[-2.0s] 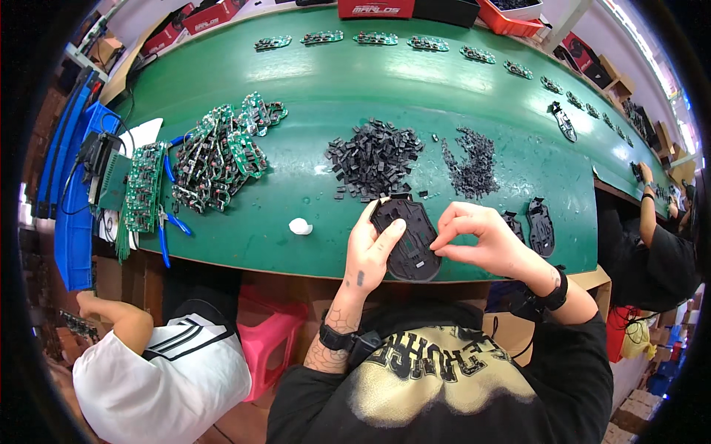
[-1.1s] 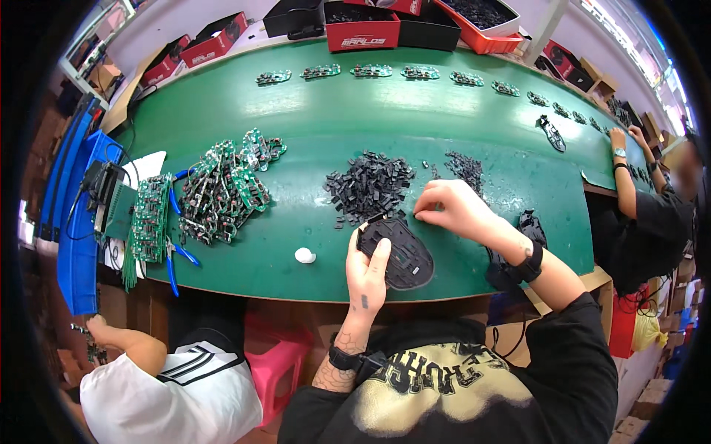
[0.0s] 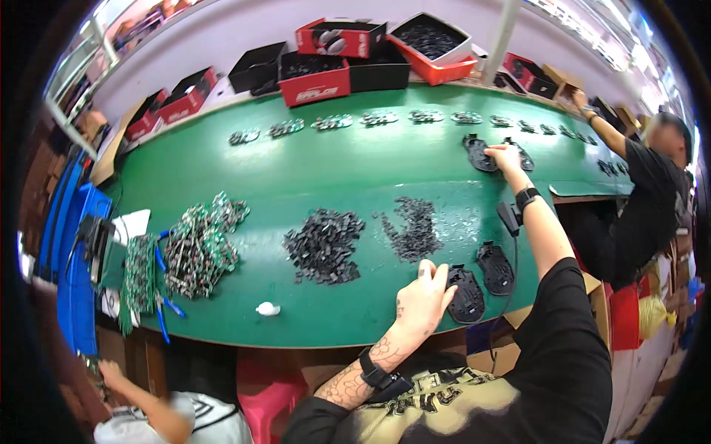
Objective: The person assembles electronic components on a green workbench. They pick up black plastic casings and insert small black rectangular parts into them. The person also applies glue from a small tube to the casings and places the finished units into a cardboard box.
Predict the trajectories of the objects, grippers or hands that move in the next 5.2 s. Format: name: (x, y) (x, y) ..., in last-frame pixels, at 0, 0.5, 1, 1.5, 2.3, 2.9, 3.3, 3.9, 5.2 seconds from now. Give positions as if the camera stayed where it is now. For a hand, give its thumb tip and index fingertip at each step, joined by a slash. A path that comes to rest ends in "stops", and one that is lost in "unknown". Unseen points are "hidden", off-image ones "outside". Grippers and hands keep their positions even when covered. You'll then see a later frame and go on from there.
black plastic mouse casing: (480, 154) (485, 156) (494, 159) stops
black plastic mouse casing: (464, 295) (403, 307) (336, 309) (348, 297) (344, 298) (341, 296) (339, 297) (345, 293) (474, 151)
left hand: (453, 290)/(442, 269) (390, 294)/(379, 273) (320, 297)/(326, 285) (349, 285)/(341, 268) (349, 285)/(337, 267) (339, 283)/(328, 267) (336, 281)/(320, 265) (341, 290)/(320, 270) (354, 293)/(358, 281)
right hand: (485, 152)/(488, 150) (457, 142)/(457, 139) (392, 213)/(390, 208) (397, 284)/(392, 280) (384, 308)/(384, 300) (370, 291)/(376, 279) (383, 212)/(387, 207) (366, 286)/(368, 274) (456, 175)/(452, 171)

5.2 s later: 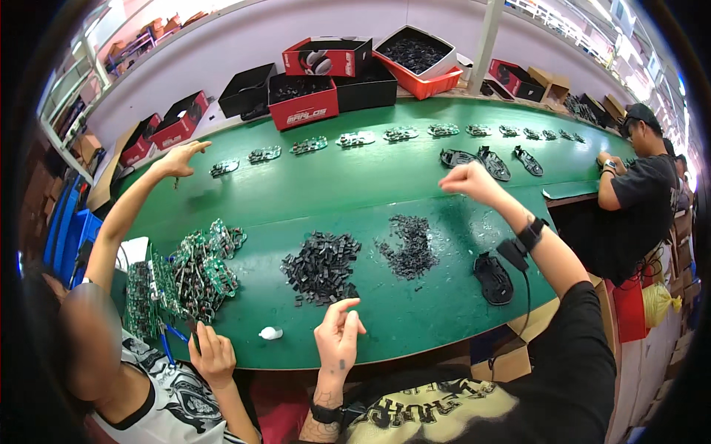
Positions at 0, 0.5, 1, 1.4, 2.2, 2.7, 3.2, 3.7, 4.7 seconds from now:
black plastic mouse casing: (493, 279) (496, 280) (487, 282) (447, 305) (342, 333) (348, 327) (352, 325) (338, 321) (371, 308)
left hand: (353, 313)/(356, 301) (491, 287)/(480, 271) (480, 283)/(474, 278) (442, 304)/(425, 278) (331, 322)/(325, 311) (333, 312)/(331, 306) (338, 313)/(338, 310) (318, 311)/(314, 299) (344, 317)/(334, 294)
right hand: (446, 189)/(443, 185) (397, 213)/(393, 210) (395, 218)/(393, 214) (419, 204)/(420, 206) (449, 253)/(450, 249) (380, 335)/(373, 330) (374, 336)/(371, 331) (358, 280)/(360, 269) (379, 296)/(375, 290)

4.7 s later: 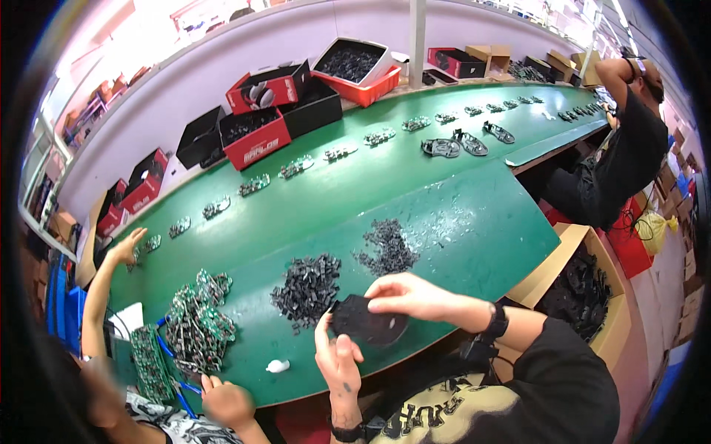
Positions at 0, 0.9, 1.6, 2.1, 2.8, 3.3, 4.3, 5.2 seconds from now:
black plastic mouse casing: (369, 320) (430, 159) stops
black plastic mouse casing: hidden hidden hidden hidden hidden hidden (487, 319) (359, 374)
black plastic mouse casing: hidden hidden hidden hidden hidden hidden (469, 303) (437, 286)
black plastic mouse casing: hidden hidden hidden hidden (557, 294) (556, 296) (492, 308) (462, 301)
left hand: (344, 335)/(329, 315) (326, 346)/(312, 332) (382, 329)/(379, 316) (373, 339)/(373, 329) (376, 337)/(379, 328) (383, 334)/(384, 325) (409, 329)/(409, 308) (358, 390)/(329, 372)
right hand: (373, 307)/(367, 301) (407, 143)/(407, 141) (566, 287)/(584, 288) (556, 281)/(565, 282) (550, 313)/(568, 290) (551, 313)/(566, 293) (496, 320)/(487, 267) (464, 303)/(459, 273)

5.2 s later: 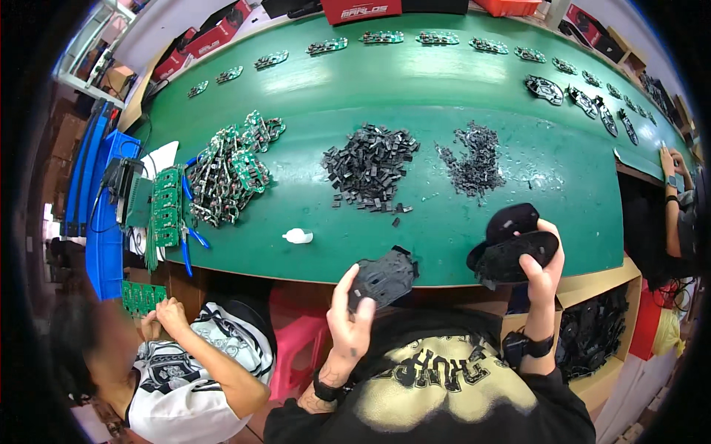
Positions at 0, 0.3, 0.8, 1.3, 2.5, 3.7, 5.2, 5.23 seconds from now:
black plastic mouse casing: (383, 279) (404, 275) (419, 241) stops
black plastic mouse casing: (494, 262) (479, 245) (484, 245) (495, 255) (465, 244) stops
black plastic mouse casing: (511, 222) (502, 245) (551, 243) (507, 236) stops
black plastic mouse casing: (522, 254) (502, 237) (572, 245) (603, 242) (553, 244) hidden (544, 241) (544, 241)
small white glue bottle: (298, 236) (298, 236) (298, 236) (298, 236) (298, 236) (433, 276) (492, 274) (493, 275)
left hand: (373, 296)/(352, 263) (402, 309)/(362, 267) (449, 303)/(468, 278) (490, 285)/(492, 255) (527, 265)/(539, 234) (443, 291)/(433, 253) (430, 313)/(442, 304) (435, 315)/(450, 307)
right hand: (524, 257)/(532, 222) (512, 246)/(519, 215) (573, 240)/(572, 227) (610, 250)/(620, 251) (559, 264)/(570, 246) (489, 240)/(463, 245) (488, 274)/(497, 272) (491, 274)/(500, 273)

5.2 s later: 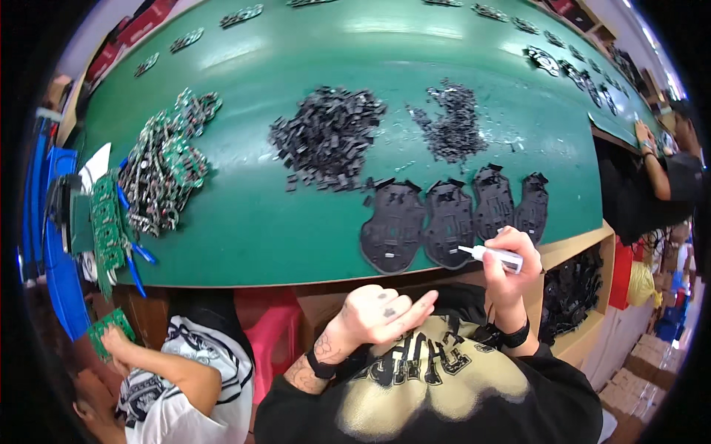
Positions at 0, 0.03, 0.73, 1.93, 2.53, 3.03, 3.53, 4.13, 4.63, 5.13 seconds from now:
small white glue bottle: (493, 256) (494, 256) (484, 263) (574, 269) (570, 264) (571, 263) (571, 265) (573, 270) (573, 280) (572, 279)
left hand: (416, 299)/(431, 290) (423, 301)/(440, 291) (427, 288)/(451, 263) (491, 296)/(498, 283) (488, 290)/(490, 289) (482, 286)/(481, 291) (497, 305)/(495, 306) outside outside outside
right hand: (479, 251)/(489, 248) (482, 250)/(492, 249) (470, 257)/(481, 256) (578, 260)/(566, 256) (574, 256)/(561, 253) (574, 256)/(563, 251) (573, 258)/(563, 253) (575, 261)/(567, 263) (575, 271)/(567, 272) (575, 271)/(565, 276)

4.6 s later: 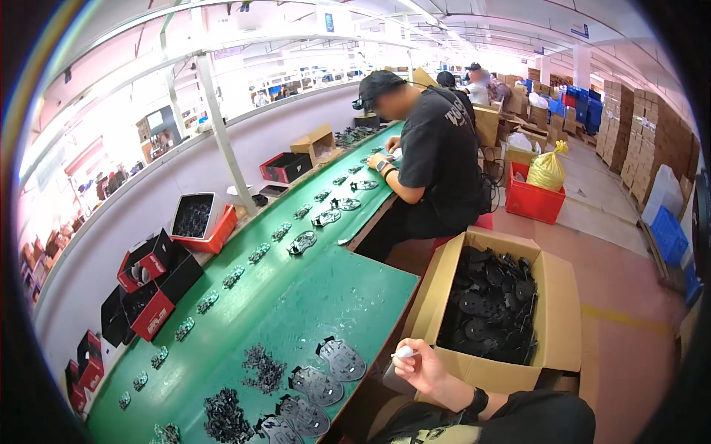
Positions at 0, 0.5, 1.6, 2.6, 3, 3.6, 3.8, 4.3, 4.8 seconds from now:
small white glue bottle: (405, 352) (407, 351) (373, 308) (361, 304) stops
small white tissue wad: hidden hidden (352, 415) (366, 418) (363, 409) (370, 397) (373, 393) (380, 380) (380, 347)
left hand: outside outside (349, 411)/(346, 388) (363, 407)/(376, 397) (352, 405)/(368, 395) (369, 406)/(372, 399) (369, 405)/(371, 399) (365, 404)/(370, 395) (376, 416)/(382, 412)
right hand: (410, 340)/(403, 351) (412, 339)/(408, 352) (375, 315)/(371, 304) (371, 416)/(371, 410) (366, 415)/(364, 406) (377, 408)/(368, 399) (377, 409)/(371, 401) (389, 376)/(378, 375) (389, 345)/(373, 342)

